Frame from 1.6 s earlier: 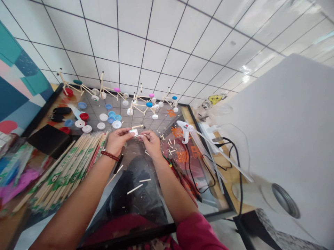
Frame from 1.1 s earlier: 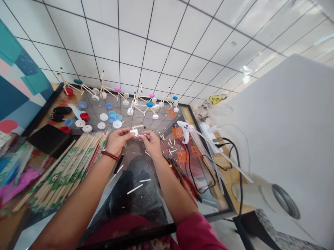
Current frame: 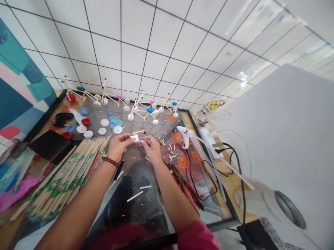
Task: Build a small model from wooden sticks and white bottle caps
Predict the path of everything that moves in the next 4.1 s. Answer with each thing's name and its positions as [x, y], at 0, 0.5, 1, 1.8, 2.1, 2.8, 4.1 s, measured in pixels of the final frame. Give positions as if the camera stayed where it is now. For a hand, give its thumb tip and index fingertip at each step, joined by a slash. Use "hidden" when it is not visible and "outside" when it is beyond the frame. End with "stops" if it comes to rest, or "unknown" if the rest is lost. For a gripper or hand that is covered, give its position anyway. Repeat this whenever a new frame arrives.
right hand: [140, 140]/[142, 140] [140, 140]/[142, 140] [141, 141]/[144, 133] [154, 136]/[153, 134] [145, 141]/[145, 138] [143, 142]/[143, 140] [144, 142]/[144, 143]

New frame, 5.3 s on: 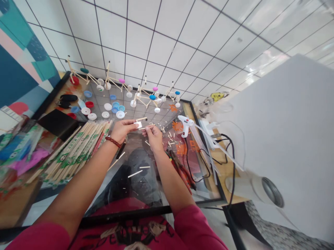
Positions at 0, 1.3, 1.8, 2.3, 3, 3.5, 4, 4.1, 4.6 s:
right hand: [146, 127]/[145, 129] [145, 126]/[146, 129] [145, 126]/[145, 128] [145, 127]/[145, 128] [144, 127]/[148, 124] [162, 122]/[161, 121] [138, 131]/[143, 125] [136, 129]/[143, 123] [138, 126]/[141, 121]

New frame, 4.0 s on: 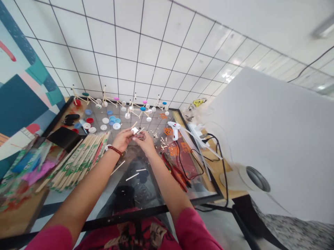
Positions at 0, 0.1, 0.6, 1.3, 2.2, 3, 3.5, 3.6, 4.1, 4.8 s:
left hand: [136, 132]/[134, 129] [136, 131]/[134, 129] [135, 132]/[132, 130] [127, 129]/[122, 124] [135, 140]/[136, 132] [134, 137]/[137, 129] [131, 136]/[135, 132] stops
right hand: [132, 138]/[137, 133] [131, 137]/[137, 132] [132, 135]/[135, 130] [132, 140]/[136, 132] [143, 141]/[143, 129] stops

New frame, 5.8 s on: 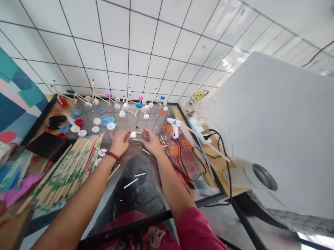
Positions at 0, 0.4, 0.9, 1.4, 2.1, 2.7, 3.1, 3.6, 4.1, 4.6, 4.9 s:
white bottle cap with two wooden sticks: [134, 135] [133, 134] [131, 128] [134, 132] [134, 133] [133, 132] [134, 133] [132, 133] [132, 135] stops
left hand: [128, 138]/[132, 133] [128, 138]/[132, 134] [126, 132]/[128, 127] [135, 136]/[132, 130] [134, 135]/[129, 131] [132, 133]/[127, 128] [132, 135]/[129, 128] [135, 137]/[130, 129] [134, 139]/[129, 130] [131, 137]/[129, 134] [130, 137]/[129, 134]
right hand: [142, 141]/[141, 130] [142, 141]/[141, 130] [141, 136]/[142, 129] [141, 133]/[141, 130] [142, 133]/[142, 131] [140, 137]/[144, 127] [140, 133]/[140, 133] [141, 134]/[140, 133] [145, 132]/[144, 130] stops

